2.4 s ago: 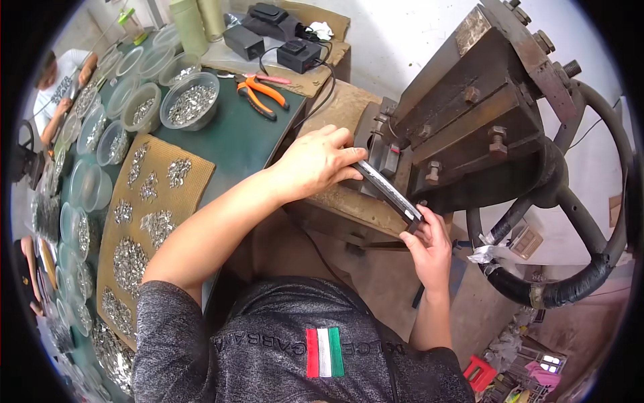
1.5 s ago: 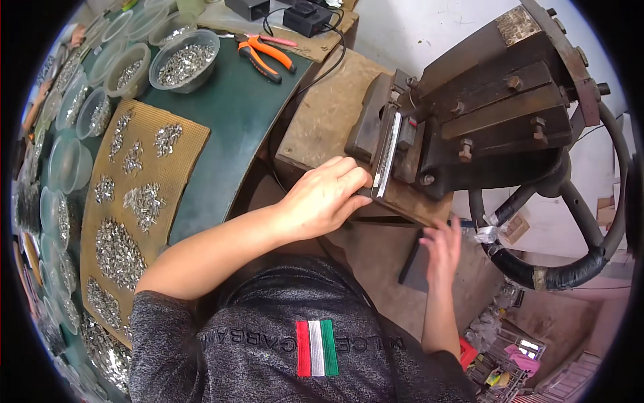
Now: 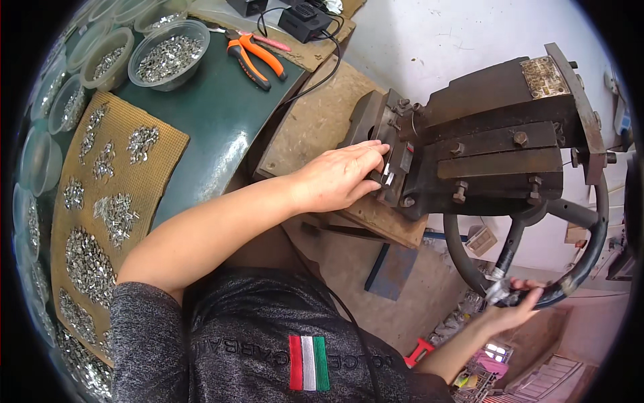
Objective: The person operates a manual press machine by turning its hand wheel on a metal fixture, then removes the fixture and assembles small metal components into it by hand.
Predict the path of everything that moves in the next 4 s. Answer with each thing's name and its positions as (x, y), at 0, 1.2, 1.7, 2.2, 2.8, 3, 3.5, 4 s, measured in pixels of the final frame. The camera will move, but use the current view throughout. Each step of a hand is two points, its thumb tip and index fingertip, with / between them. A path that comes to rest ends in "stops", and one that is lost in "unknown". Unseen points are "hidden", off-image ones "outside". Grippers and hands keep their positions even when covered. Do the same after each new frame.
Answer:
long narrow metal fixture: (390, 161) (394, 159) (390, 159) (394, 160) (324, 160) (192, 220) (130, 374) (146, 266)
black press hand wheel: (528, 215) (528, 212) (523, 208) (528, 207) (529, 231) (529, 231) hidden hidden
left hand: (373, 188)/(376, 165) (379, 191)/(385, 146) (376, 189)/(380, 146) (384, 193)/(390, 148) (314, 180)/(295, 170) (193, 243)/(180, 236) (141, 376)/(132, 365) (181, 224)/(160, 223)
right hand: (539, 288)/(543, 279) (582, 254)/(580, 251) (565, 260)/(564, 258) (541, 279)/(543, 276) (512, 276)/(558, 272) (300, 171)/(286, 139) (147, 216)/(133, 209) (174, 211)/(160, 203)

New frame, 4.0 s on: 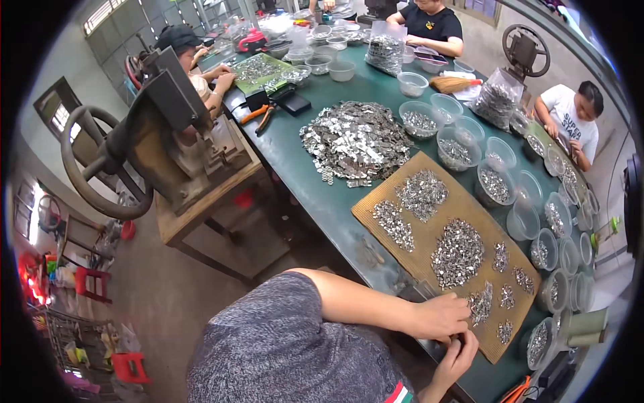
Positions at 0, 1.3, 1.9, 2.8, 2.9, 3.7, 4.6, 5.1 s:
long narrow metal fixture: (426, 293) (378, 263) stops
left hand: (446, 343)/(454, 328) (360, 261)/(373, 244) (365, 264)/(377, 248) (362, 283)/(376, 275) (367, 327)/(387, 314) (349, 172)/(355, 155) (359, 243)/(362, 239) (357, 245)/(361, 237)
right hand: (457, 341)/(464, 330) (436, 339)/(454, 325) (383, 333)/(392, 323) (382, 339)/(384, 331) (378, 349)/(382, 340) (481, 350)/(483, 343) (475, 348)/(478, 341) (419, 282)/(418, 271)

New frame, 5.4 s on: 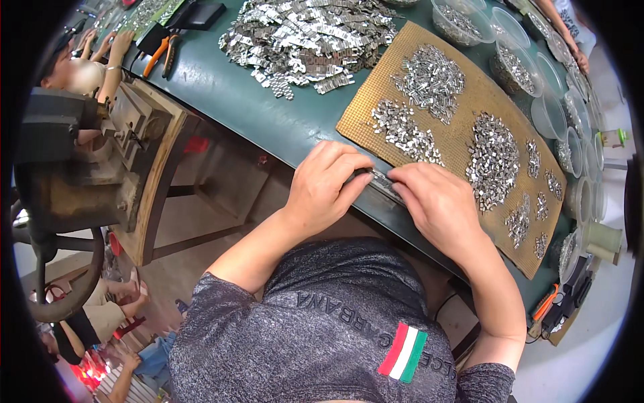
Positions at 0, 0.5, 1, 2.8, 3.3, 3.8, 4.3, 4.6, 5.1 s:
left hand: (364, 175)/(367, 164) (366, 177)/(370, 165) (364, 177)/(369, 167) (445, 232)/(449, 226) (431, 225)/(443, 219) (429, 225)/(444, 221) (420, 236)/(447, 211) (417, 231)/(444, 208) (467, 255)/(482, 250)
right hand: (398, 188)/(396, 180) (391, 184)/(389, 176) (398, 188)/(398, 179) (528, 208)/(532, 207) (490, 251)/(497, 246) (482, 258)/(488, 255) (479, 255)/(488, 250) (485, 260)/(492, 253) (484, 257)/(491, 251)

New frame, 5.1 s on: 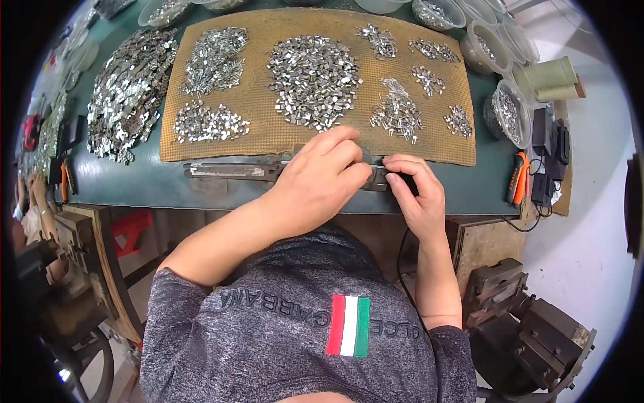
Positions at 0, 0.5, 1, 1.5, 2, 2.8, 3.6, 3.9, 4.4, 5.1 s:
left hand: (355, 185)/(365, 171) (362, 180)/(369, 171) (360, 181)/(366, 170) (355, 180)/(366, 163) (368, 130)/(383, 118) (443, 139)/(443, 133) (438, 132)/(440, 126) (437, 145)/(439, 138) (421, 114)/(416, 104) (352, 144)/(351, 136)
right hand: (388, 175)/(390, 164) (386, 175)/(388, 166) (385, 173)/(388, 165) (436, 150)/(444, 135) (445, 167)/(449, 154) (454, 139)/(458, 137) (457, 147)/(462, 147) (457, 148)/(461, 146) (416, 169)/(421, 163) (396, 179)/(399, 169)

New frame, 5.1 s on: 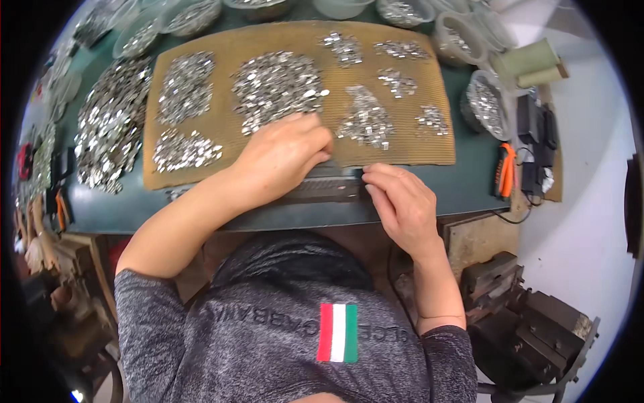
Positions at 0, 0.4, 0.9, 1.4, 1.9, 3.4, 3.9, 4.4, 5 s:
left hand: (322, 157)/(320, 149) (315, 157)/(314, 153) (321, 169)/(321, 161) (322, 194)/(325, 184) (321, 186)/(325, 171) (217, 194)/(210, 186) (183, 171)/(179, 163) (230, 156)/(224, 151) (231, 161)/(230, 154)
right hand: (370, 186)/(371, 176) (431, 147)/(432, 141) (429, 138)/(435, 140) (430, 139)/(431, 137) (398, 159)/(402, 155) (267, 152)/(260, 146) (241, 146)/(242, 139) (296, 150)/(294, 143) (340, 189)/(336, 182)

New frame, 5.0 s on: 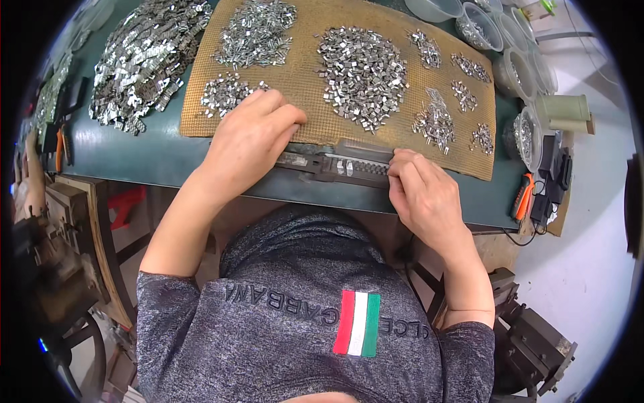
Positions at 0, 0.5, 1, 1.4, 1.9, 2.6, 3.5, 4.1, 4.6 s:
left hand: (292, 126)/(295, 118) (274, 127)/(271, 124) (275, 134)/(270, 129) (275, 136)/(273, 130) (274, 135)/(272, 128) (319, 151)/(318, 141) (288, 131)/(292, 120) (275, 127)/(276, 117) (285, 127)/(284, 120)
right hand: (396, 180)/(398, 173) (372, 156)/(362, 143) (345, 145)/(316, 127) (314, 116)/(312, 110) (312, 114)/(314, 109) (392, 178)/(394, 171) (385, 175)/(389, 165) (302, 129)/(313, 121) (320, 131)/(316, 122)

